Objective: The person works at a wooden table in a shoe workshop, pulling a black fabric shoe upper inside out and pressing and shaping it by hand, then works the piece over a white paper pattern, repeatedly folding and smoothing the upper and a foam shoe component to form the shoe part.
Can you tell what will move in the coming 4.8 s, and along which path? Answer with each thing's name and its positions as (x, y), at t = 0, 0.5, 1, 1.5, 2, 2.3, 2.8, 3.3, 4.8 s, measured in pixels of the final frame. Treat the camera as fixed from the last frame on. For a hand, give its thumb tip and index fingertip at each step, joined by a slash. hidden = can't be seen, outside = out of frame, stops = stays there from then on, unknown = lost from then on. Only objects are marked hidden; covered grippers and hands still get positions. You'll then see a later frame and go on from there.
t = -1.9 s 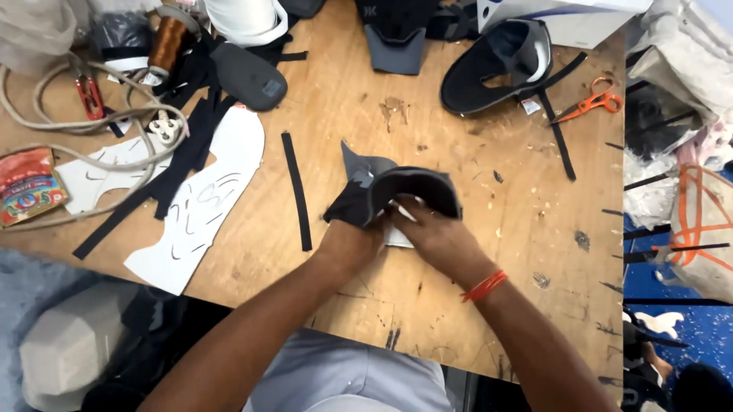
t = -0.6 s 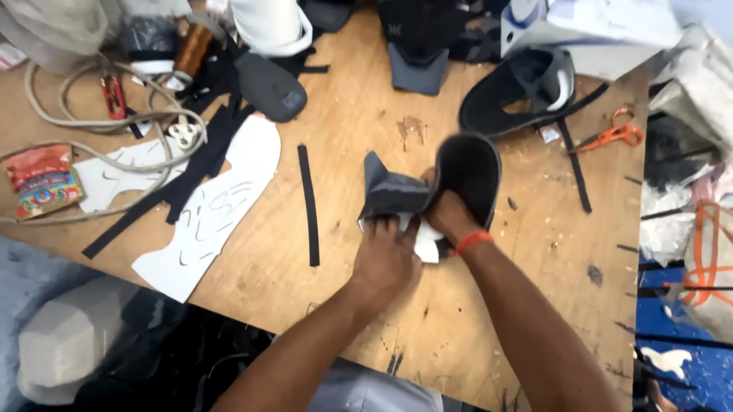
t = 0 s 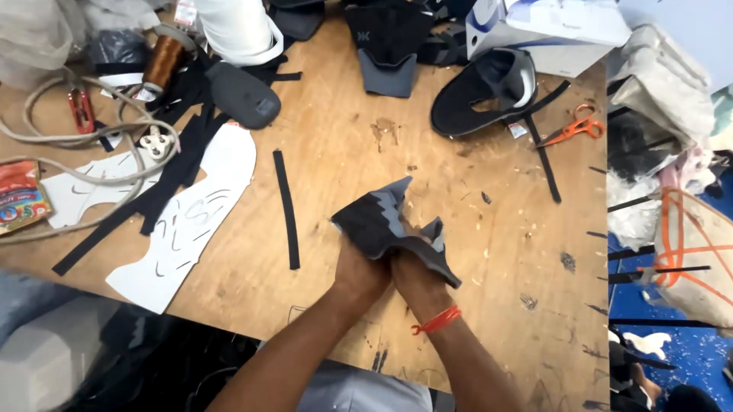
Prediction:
black and grey fabric shoe upper: (389, 229) (400, 219) (394, 175) (384, 223) (372, 220) (375, 221) (360, 234) (379, 213) (399, 225)
left hand: (396, 242)/(402, 219) (390, 251)/(397, 230) (377, 221)/(380, 210) (356, 256)/(372, 244) (357, 262)/(368, 235) (366, 260)/(377, 235) (364, 274)/(366, 245) (370, 246)/(381, 231) (364, 273)/(382, 255)
right hand: (395, 246)/(391, 225) (398, 242)/(398, 237) (398, 268)/(393, 246) (393, 260)/(394, 226) (392, 262)/(380, 234) (390, 263)/(382, 233) (385, 265)/(376, 246) (401, 260)/(390, 232) (421, 246)/(410, 235)

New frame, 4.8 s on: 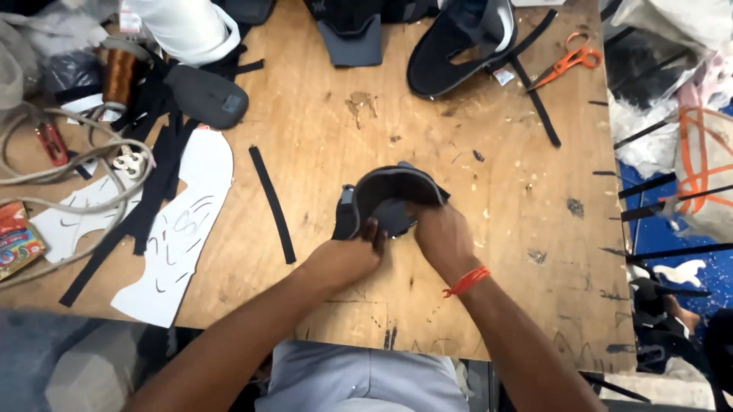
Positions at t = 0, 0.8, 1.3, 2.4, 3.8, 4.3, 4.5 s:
black and grey fabric shoe upper: (392, 197) (330, 195) (326, 189) (334, 199) (333, 194) (336, 221) (347, 211)
left hand: (364, 252)/(380, 230) (325, 213)/(345, 189) (331, 232)/(333, 219) (335, 250)/(337, 220) (340, 208)/(340, 182) (345, 232)/(351, 202) (364, 228)/(365, 192)
right hand: (418, 216)/(406, 205) (371, 192)/(375, 193) (353, 203)/(359, 192) (336, 203)/(356, 195) (368, 215)/(359, 205) (368, 222)/(354, 203) (378, 226)/(365, 207)

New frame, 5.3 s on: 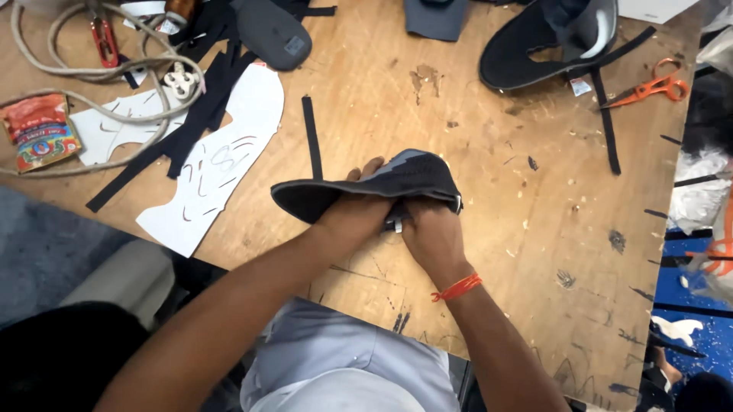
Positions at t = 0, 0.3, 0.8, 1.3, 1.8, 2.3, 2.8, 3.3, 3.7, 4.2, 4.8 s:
black and grey fabric shoe upper: (376, 187) (370, 186) (376, 171) (384, 197) (381, 181) (400, 191) (401, 206) (371, 215) (416, 210) (425, 203) (428, 202)
left hand: (387, 203)/(401, 173) (379, 206)/(399, 181) (392, 186)/(405, 167) (373, 210)/(383, 178) (372, 206)/(387, 172) (389, 246)/(397, 220) (411, 271)/(406, 234) (401, 262)/(405, 235) (394, 242)/(395, 203) (382, 223)/(380, 203) (384, 206)/(378, 206)
right hand: (408, 216)/(402, 202) (406, 216)/(400, 202) (406, 211)/(404, 200) (391, 239)/(398, 219) (365, 248)/(389, 196) (384, 212)/(384, 190) (404, 221)/(402, 205) (423, 213)/(414, 187) (380, 271)/(376, 248) (409, 210)/(400, 193) (402, 198)/(402, 188)

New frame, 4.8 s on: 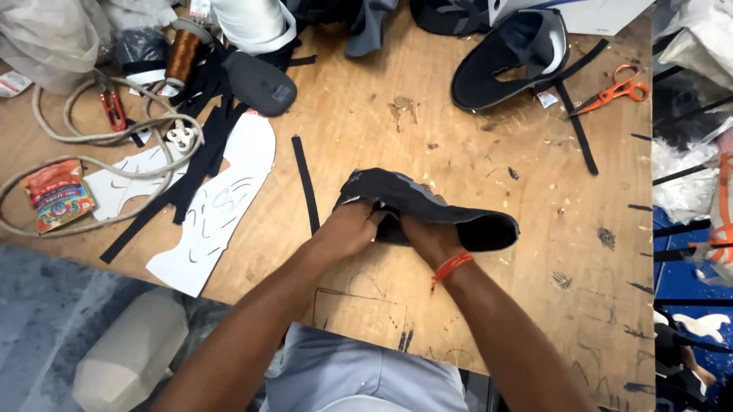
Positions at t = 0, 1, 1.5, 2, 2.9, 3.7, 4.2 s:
black and grey fabric shoe upper: (421, 206) (425, 198) (424, 198) (416, 199) (417, 172) (383, 317) (476, 268)
left hand: (380, 213)/(376, 214) (382, 235)/(389, 214) (397, 254)/(399, 211) (413, 261)/(400, 210) (395, 289)/(399, 267) (417, 317)/(444, 294) (427, 322)/(414, 300)
right hand: (396, 204)/(396, 195) (413, 197)/(407, 183) (423, 213)/(411, 193) (413, 249)/(397, 228) (377, 211)/(384, 220) (472, 278)/(438, 294) (528, 272)/(501, 262)

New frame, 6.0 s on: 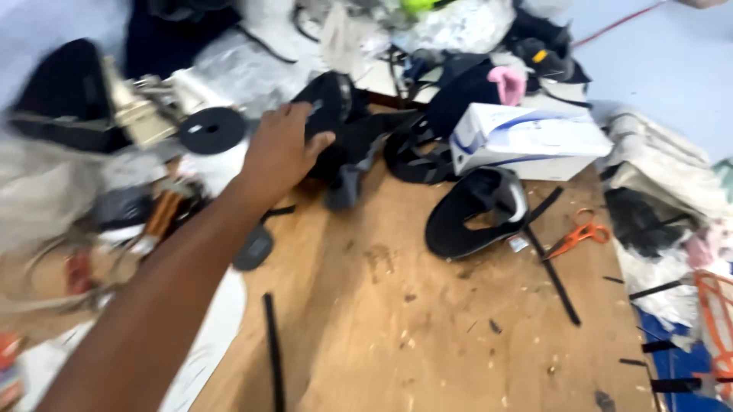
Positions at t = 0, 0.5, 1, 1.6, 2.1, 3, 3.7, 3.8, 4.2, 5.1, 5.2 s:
black and grey fabric shoe upper: (323, 105) (299, 141) (299, 141) (299, 141) (299, 141) (299, 141) (299, 141) (299, 141) (299, 141) hidden hidden
black and grey fabric shoe upper: hidden (309, 125) outside outside outside (363, 359) (405, 346) (403, 355) (396, 360) (386, 302) (389, 305)
left hand: (331, 143)/(309, 113) (297, 111)/(290, 108) outside outside (371, 404)/(372, 388) (366, 411)/(360, 375) (383, 395)/(390, 381) (379, 407)/(386, 389) outside (425, 398)/(415, 367) (430, 400)/(425, 363)

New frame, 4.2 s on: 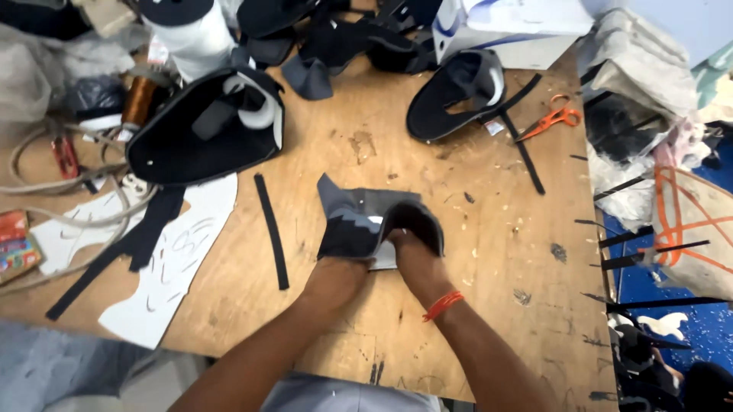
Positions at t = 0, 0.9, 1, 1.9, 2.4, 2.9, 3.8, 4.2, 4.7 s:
black and grey fabric shoe upper: (378, 225) (370, 180) (373, 184) (384, 222) (390, 235) (392, 225) (382, 233) (373, 224) (356, 206)
left hand: (363, 273)/(362, 272) (401, 245)/(394, 225) (406, 246)/(402, 220) (415, 247)/(422, 221) (393, 263)/(402, 237) (392, 249)/(387, 241) (364, 275)/(380, 259) (364, 262)/(375, 233) (360, 254)/(385, 236)
right hand: (393, 242)/(387, 237) (360, 208)/(358, 206) (363, 206)/(360, 206) (366, 230)/(371, 225) (381, 234)/(389, 223) (390, 238)/(375, 230) (386, 237)/(380, 227) (393, 256)/(384, 233) (385, 252)/(382, 244)

